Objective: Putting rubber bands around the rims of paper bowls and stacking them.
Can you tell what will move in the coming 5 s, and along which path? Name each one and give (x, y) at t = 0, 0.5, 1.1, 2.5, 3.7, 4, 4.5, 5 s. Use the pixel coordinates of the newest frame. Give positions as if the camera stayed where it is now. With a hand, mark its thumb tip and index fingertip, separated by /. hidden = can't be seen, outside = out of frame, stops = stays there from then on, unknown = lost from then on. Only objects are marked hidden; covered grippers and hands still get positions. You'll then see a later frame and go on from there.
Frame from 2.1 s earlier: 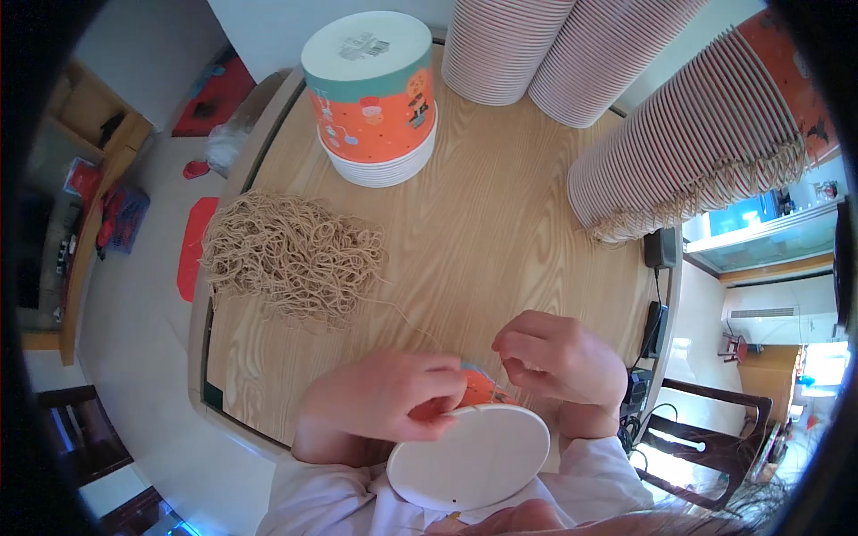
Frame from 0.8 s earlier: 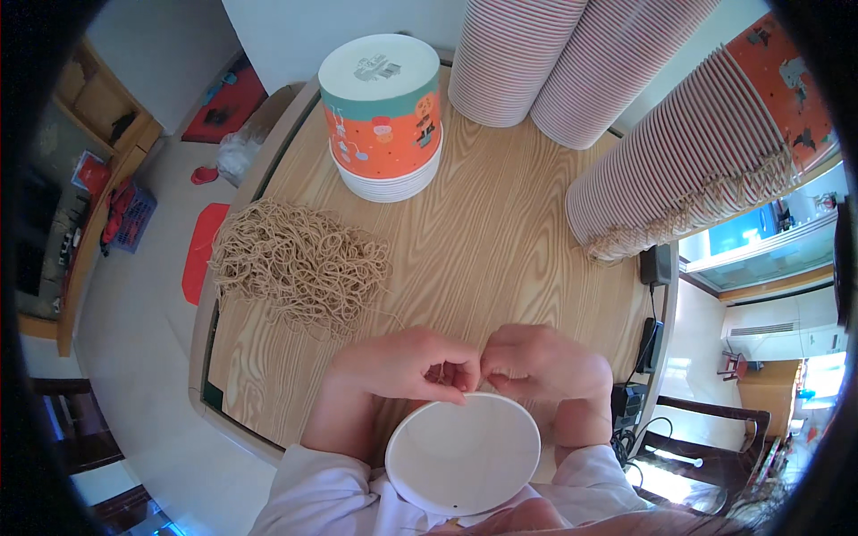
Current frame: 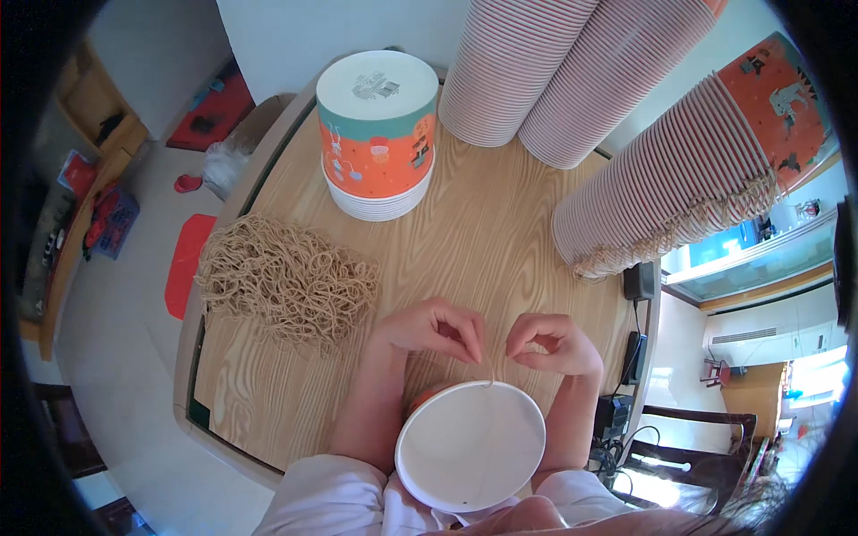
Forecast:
piece of tan twine: (492, 375) (485, 385) (484, 392) (478, 386) (498, 360) (497, 352) stops
left hand: (466, 364)/(474, 362) (460, 373)/(467, 370) (455, 389)/(469, 383) (461, 381)/(465, 379) (483, 368)/(488, 365) (490, 349)/(492, 349) (500, 325)/(494, 343) (490, 341)/(494, 347)
right hand: (517, 361)/(510, 353) (482, 404)/(461, 400) (515, 401)/(496, 391) (498, 347)/(494, 336) (510, 361)/(511, 351) (519, 358)/(526, 349) (495, 352)/(497, 339) (498, 358)/(510, 348)

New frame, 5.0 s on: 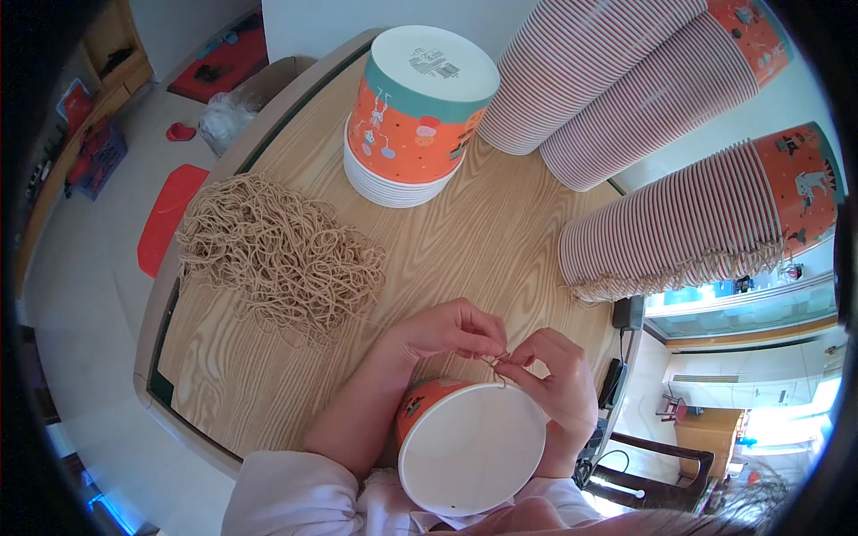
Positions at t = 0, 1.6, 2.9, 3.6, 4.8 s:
piece of tan twine: (496, 366) (495, 362) (503, 357) (508, 354) (511, 348)
right hand: (502, 370)/(516, 362) (512, 389)/(504, 379) (518, 368)/(516, 359) (519, 366)/(520, 356) (518, 359)/(522, 349)

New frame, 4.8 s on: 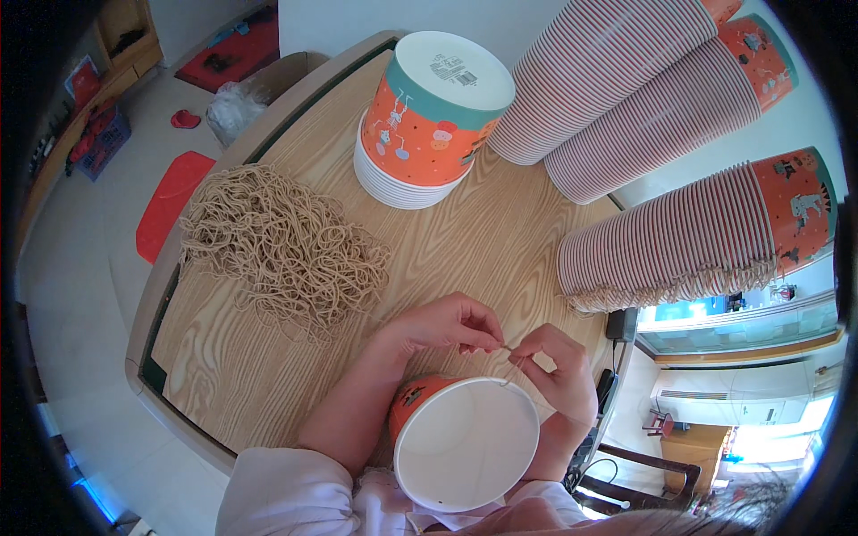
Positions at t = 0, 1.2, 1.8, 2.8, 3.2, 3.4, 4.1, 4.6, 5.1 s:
orange paper bowl with white inside: (465, 442) (466, 441) (466, 442) (460, 451) (456, 456) (457, 456) (454, 458) (453, 462) (450, 440)
piece of tan twine: (508, 352) (498, 360) (499, 364) (490, 384) (489, 377) (489, 378) (489, 381) (488, 383) (483, 364)
left hand: (495, 348)/(499, 346) (499, 349)/(500, 346) (498, 350)/(498, 347) (480, 387)/(494, 380) (483, 373)/(489, 371) (484, 373)/(490, 370) (482, 375)/(489, 372) (482, 376)/(488, 372) (463, 320)/(475, 311)
right hand: (515, 363)/(519, 353) (509, 361)/(505, 345) (503, 362)/(500, 349) (502, 391)/(496, 382) (506, 399)/(499, 391) (505, 396)/(498, 389) (504, 400)/(498, 392) (505, 407)/(500, 400) (511, 405)/(515, 394)

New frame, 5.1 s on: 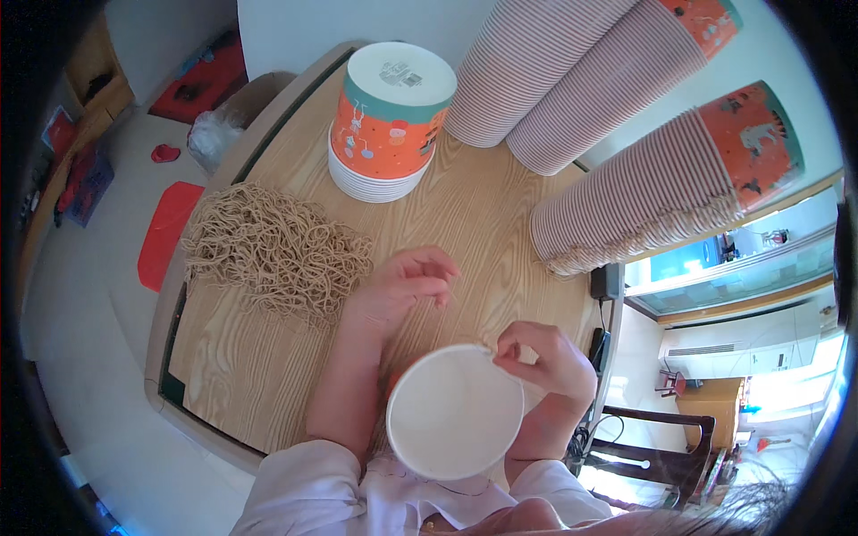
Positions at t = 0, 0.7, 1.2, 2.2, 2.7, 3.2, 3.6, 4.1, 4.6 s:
orange paper bowl with white inside: (454, 411) (459, 398) (455, 412) (455, 412) (455, 412) (392, 396) (388, 386) (398, 413) (386, 413)
piece of tan twine: (469, 328) (422, 510) (485, 489) (480, 399) (498, 390) (417, 420) (407, 392) (403, 410) (386, 402)
left hand: (445, 290)/(454, 281) (427, 472)/(454, 465) (460, 475)/(456, 462) (473, 406)/(473, 396) (470, 388)/(469, 380) (427, 382)/(425, 374) (420, 375)/(412, 365) (420, 388)/(408, 385) (414, 382)/(405, 382)
right hand: (501, 364)/(502, 353) (455, 501)/(451, 494) (481, 469)/(484, 459) (498, 406)/(500, 397) (511, 388)/(519, 379) (462, 415)/(465, 409) (450, 419)/(450, 413) (463, 429)/(471, 409) (452, 432)/(463, 406)

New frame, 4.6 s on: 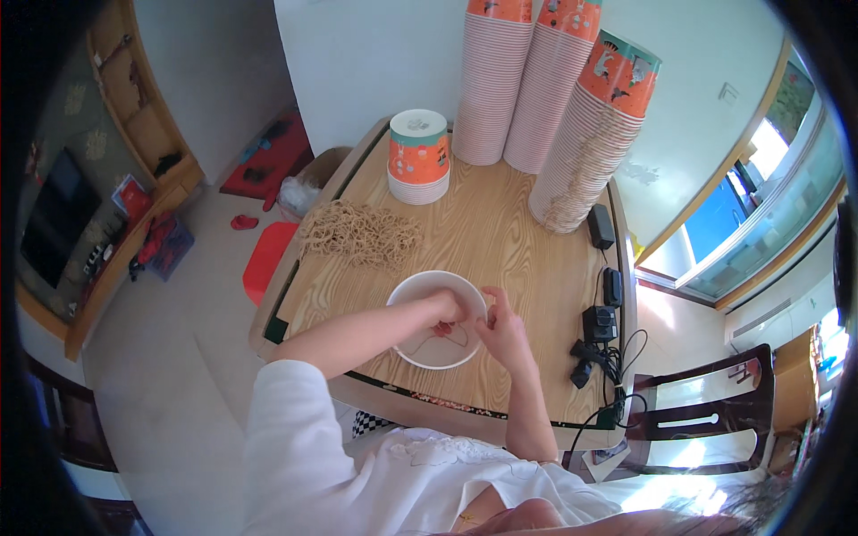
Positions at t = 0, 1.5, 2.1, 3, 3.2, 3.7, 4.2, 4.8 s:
orange paper bowl with white inside: (437, 320) (445, 327) (446, 327) (443, 328) (443, 328) (442, 327) (462, 348) (486, 361)
piece of tan twine: (442, 339) (478, 302) (479, 290) (476, 294) (476, 293) (475, 292) (479, 313) (477, 327)
left hand: (462, 318)/(456, 321) (478, 298)/(474, 292) (466, 297)/(460, 295) (467, 295)/(462, 293) (465, 297)/(463, 293) (468, 298)/(465, 293) (469, 301)/(465, 290) (477, 303)/(476, 300)
right hand: (481, 320)/(485, 296) (486, 296)/(487, 295) (496, 282)/(492, 281) (485, 297)/(480, 292) (484, 297)/(479, 289) (481, 295)/(477, 293) (489, 285)/(487, 286) (494, 295)/(492, 295)

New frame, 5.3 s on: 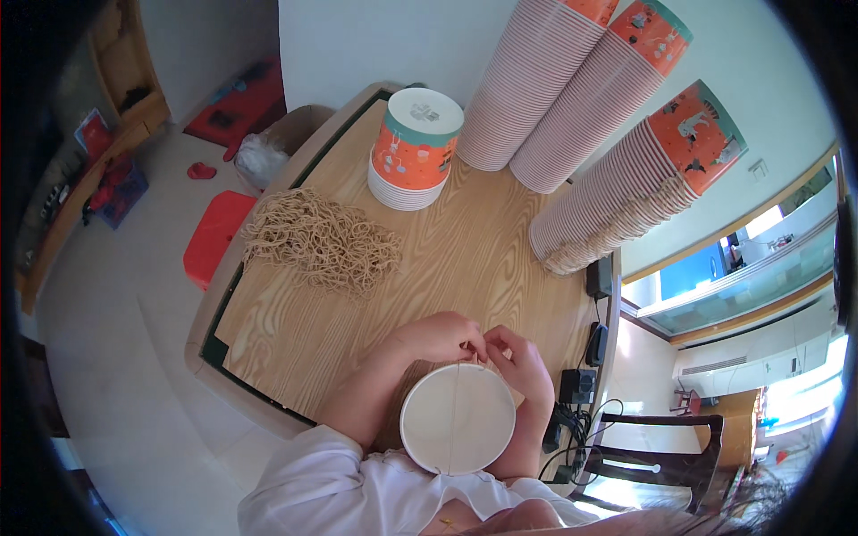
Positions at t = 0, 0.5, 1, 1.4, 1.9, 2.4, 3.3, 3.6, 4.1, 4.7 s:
orange paper bowl with white inside: (457, 418) (462, 400) (463, 393) (465, 397) stops
piece of tan twine: (454, 395) (458, 375) (464, 368) (468, 374) (466, 379) (464, 382) (474, 379) (476, 378) (473, 379) (468, 382)
left hand: (472, 361)/(483, 360) (485, 342)/(484, 339) (491, 330)/(487, 330) (485, 335)/(480, 328) (487, 344)/(481, 336) (488, 346)/(483, 338) (493, 343)/(494, 339) (489, 336)/(486, 330) (489, 337)/(486, 331) (496, 347)/(491, 340)
right hand: (489, 348)/(486, 342) (499, 343)/(498, 336) (503, 338)/(504, 332) (504, 345)/(502, 330) (500, 353)/(497, 340) (496, 354)/(497, 345) (513, 347)/(514, 340) (509, 340)/(510, 331) (502, 349)/(501, 336) (500, 349)/(501, 341)

